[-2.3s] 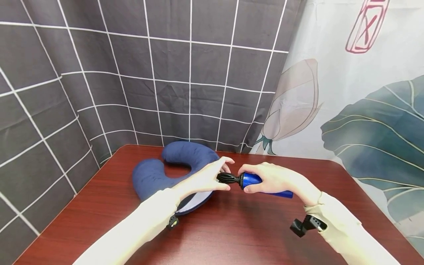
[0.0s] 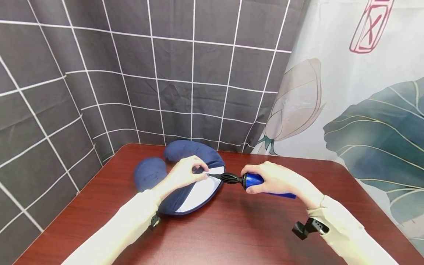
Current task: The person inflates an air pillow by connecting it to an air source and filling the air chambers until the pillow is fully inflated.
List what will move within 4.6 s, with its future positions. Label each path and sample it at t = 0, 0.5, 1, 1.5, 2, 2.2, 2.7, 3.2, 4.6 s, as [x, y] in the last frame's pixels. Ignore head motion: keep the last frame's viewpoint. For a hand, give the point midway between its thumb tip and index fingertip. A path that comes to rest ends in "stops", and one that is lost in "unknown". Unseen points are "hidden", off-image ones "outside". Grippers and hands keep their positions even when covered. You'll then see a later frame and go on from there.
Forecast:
blue hand air pump: [258, 183] [257, 181] [257, 181] [259, 189] [257, 184] [258, 181] [270, 180] [283, 180] [299, 183]
right hand: [247, 186] [248, 184] [248, 184] [248, 189] [250, 187] [251, 185] [261, 181] [276, 178] [294, 180]

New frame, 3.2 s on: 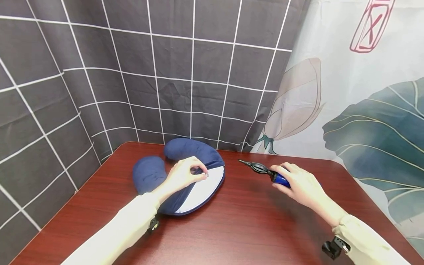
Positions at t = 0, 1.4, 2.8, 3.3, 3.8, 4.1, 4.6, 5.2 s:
blue hand air pump: [282, 180] [298, 182] [299, 183] [299, 183] stops
right hand: [275, 177] [293, 180] [292, 179] [294, 177] [270, 167] [258, 165] [237, 163] [220, 169]

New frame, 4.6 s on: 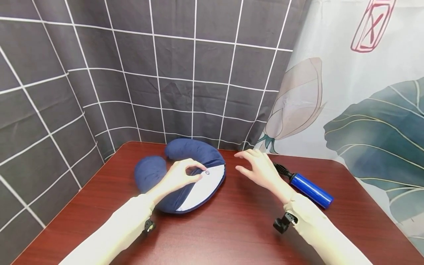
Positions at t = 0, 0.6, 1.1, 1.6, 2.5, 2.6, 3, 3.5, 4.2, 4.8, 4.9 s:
right hand: [238, 162] [221, 168] [217, 168] [214, 170] [212, 173] [211, 174] [211, 172] [212, 173] [211, 176] stops

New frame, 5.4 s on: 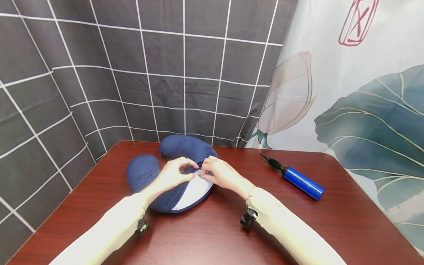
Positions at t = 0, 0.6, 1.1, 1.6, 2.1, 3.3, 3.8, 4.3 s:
right hand: [204, 177] [206, 179] [207, 177] [211, 164] [212, 165] [222, 174] [222, 179] [221, 183]

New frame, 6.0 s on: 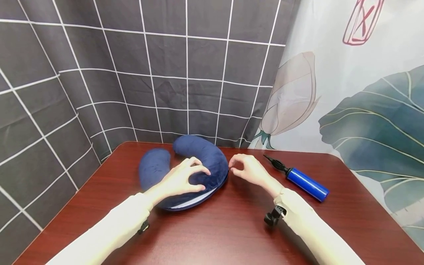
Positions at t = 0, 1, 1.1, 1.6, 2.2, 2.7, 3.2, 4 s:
right hand: [233, 170] [234, 173] [234, 174] [232, 181] [226, 188] [222, 191] [222, 183] [221, 184]

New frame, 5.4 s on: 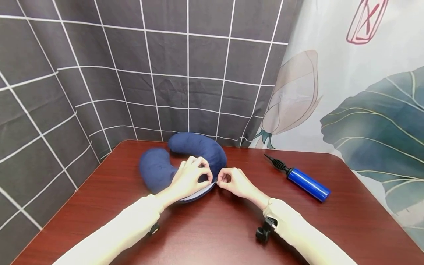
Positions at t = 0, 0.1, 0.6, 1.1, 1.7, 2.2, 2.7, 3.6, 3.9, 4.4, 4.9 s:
left hand: [213, 183] [214, 182] [199, 187] [199, 188] [200, 188] [203, 185] [208, 183] [203, 183] [192, 186] stops
right hand: [221, 184] [222, 183] [221, 181] [221, 185] [216, 192] [216, 189] [219, 186] [216, 190] [222, 188] [222, 190] [218, 196]

